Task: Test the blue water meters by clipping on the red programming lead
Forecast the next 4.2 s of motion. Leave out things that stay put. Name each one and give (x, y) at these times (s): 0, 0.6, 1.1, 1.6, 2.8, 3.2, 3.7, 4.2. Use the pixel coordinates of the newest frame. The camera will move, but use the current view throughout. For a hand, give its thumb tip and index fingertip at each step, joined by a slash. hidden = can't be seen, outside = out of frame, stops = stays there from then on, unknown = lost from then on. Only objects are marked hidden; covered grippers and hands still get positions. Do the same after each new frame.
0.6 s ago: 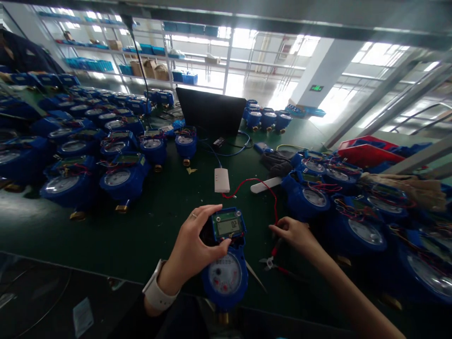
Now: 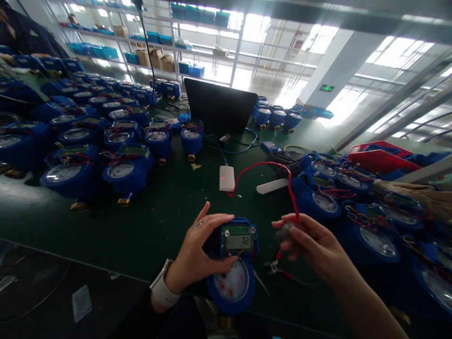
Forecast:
red programming lead: (284, 168) (289, 185) (286, 184) (286, 183) (287, 187) (287, 186) (292, 184) (285, 181)
right hand: (287, 225)/(280, 220) (272, 251)/(270, 244) (269, 252)/(268, 244) (266, 249)/(267, 244) (266, 248)/(268, 244) (266, 249)/(268, 245) (275, 251)/(277, 244) (269, 252)/(268, 245)

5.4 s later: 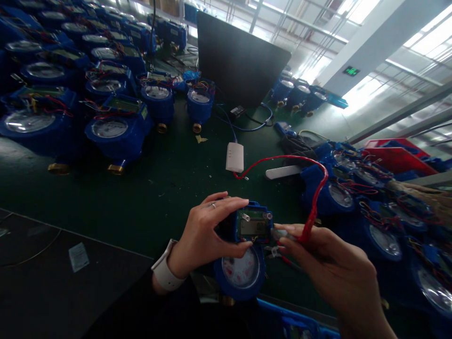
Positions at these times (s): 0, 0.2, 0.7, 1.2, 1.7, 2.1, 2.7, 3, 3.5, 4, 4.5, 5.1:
red programming lead: (315, 162) (316, 163) (316, 166) (312, 164) (315, 164) (322, 169) (320, 166) (317, 163) (315, 161) (315, 162) (315, 162) (322, 165)

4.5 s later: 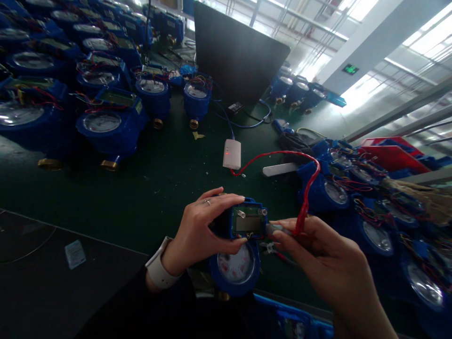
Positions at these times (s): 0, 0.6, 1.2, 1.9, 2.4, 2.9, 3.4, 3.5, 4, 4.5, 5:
red programming lead: (311, 157) (312, 161) (287, 181) (282, 187) stops
metal tweezers: hidden (260, 266) (260, 266) (263, 239) (355, 275) (306, 287) (329, 198) (320, 192) (311, 188) (328, 200) (335, 210)
left hand: (244, 235)/(247, 201) (240, 235)/(245, 200) (237, 234)/(246, 198) (240, 228)/(234, 192) (273, 266)/(269, 224) (294, 283)/(306, 272) (279, 209)/(287, 201) (279, 203)/(283, 196) (275, 201)/(277, 195) (283, 209)/(285, 206) (283, 213)/(290, 211)
right hand: (274, 234)/(275, 231) (279, 236)/(281, 231) (267, 235)/(272, 234) (259, 245)/(260, 249) (313, 275)/(298, 270) (281, 273)/(281, 276) (261, 256)/(268, 237) (256, 256)/(262, 236) (256, 260)/(258, 239) (257, 261)/(256, 241) (279, 251)/(279, 223)

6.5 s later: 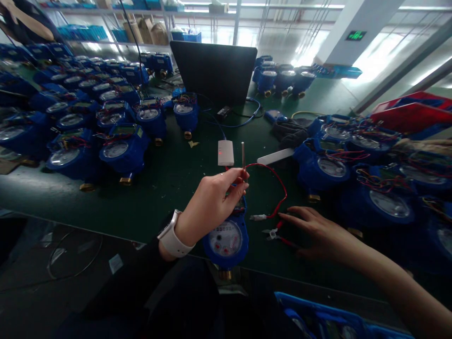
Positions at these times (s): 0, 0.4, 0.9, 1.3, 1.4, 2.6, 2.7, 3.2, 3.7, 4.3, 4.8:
red-handled wire cutters: (280, 234) (280, 234) (280, 234) (280, 234) (280, 234) (311, 206) (308, 208) (305, 208) (303, 208) (301, 207) (303, 188)
metal tweezers: (243, 162) (245, 163) (244, 162) (246, 163) (246, 163) (251, 164) (251, 164) (253, 164) (252, 164) (255, 167) (263, 171)
left hand: (248, 185)/(252, 181) (248, 186)/(252, 181) (247, 186)/(252, 181) (248, 185)/(253, 181) (249, 185)/(253, 181) (249, 187)/(256, 179) (249, 186)/(256, 178) (250, 187)/(256, 180) (250, 186)/(257, 179) (251, 188)/(258, 181) (254, 189)/(262, 183)
right hand: (305, 247)/(277, 215) (305, 247)/(278, 215) (305, 248)/(278, 215) (304, 247)/(277, 216) (304, 247)/(277, 216) (315, 220)/(295, 207) (311, 223)/(292, 210) (309, 224)/(290, 210) stops

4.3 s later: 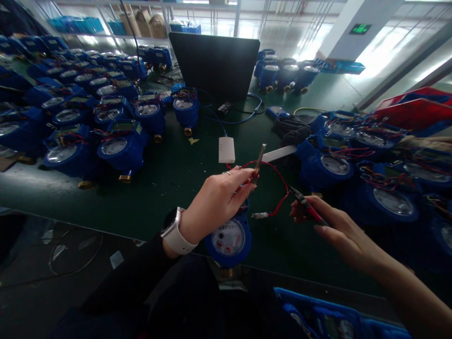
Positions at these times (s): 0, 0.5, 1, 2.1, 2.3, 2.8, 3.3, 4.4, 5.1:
red-handled wire cutters: (305, 205) (307, 185) (311, 158) (274, 204) (275, 203) (316, 148) hidden (277, 209) (277, 209)
metal tweezers: (258, 164) (266, 168) (267, 173) (256, 168) (257, 168) (261, 172) (265, 171) (262, 178) (251, 162)
left hand: (254, 186)/(261, 179) (257, 187)/(265, 181) (259, 189)/(266, 183) (253, 187)/(255, 186) (252, 188)/(254, 186) (253, 190)/(256, 186) (254, 191)/(257, 187) (248, 218)/(245, 184) (239, 217)/(233, 182)

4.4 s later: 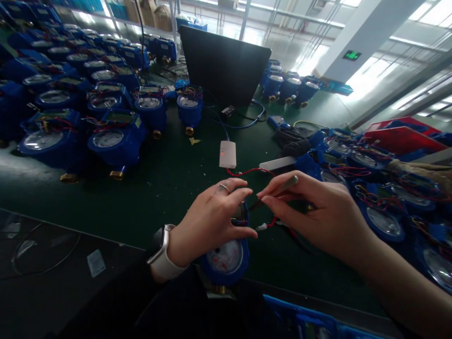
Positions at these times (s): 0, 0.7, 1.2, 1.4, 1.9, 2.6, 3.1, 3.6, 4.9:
blue water meter with LCD board: (226, 247) (228, 241) (226, 241) (228, 235) (228, 235) (226, 239) stops
metal tweezers: (274, 192) (261, 173) (282, 188) (315, 215) (315, 213) (286, 202) (299, 212) (284, 206) (292, 195)
left hand: (250, 229)/(250, 194) (241, 228)/(238, 191) (246, 234)/(242, 198) (248, 234)/(251, 231) (196, 208)/(197, 214) (224, 226)/(220, 194) stops
right hand: (264, 198)/(266, 199) (245, 178)/(256, 175) (281, 175)/(286, 177) (296, 209)/(307, 208) (291, 214)/(295, 206) (270, 208)/(274, 206) (274, 214)/(263, 220) (267, 205)/(262, 207) (271, 202)/(271, 200)

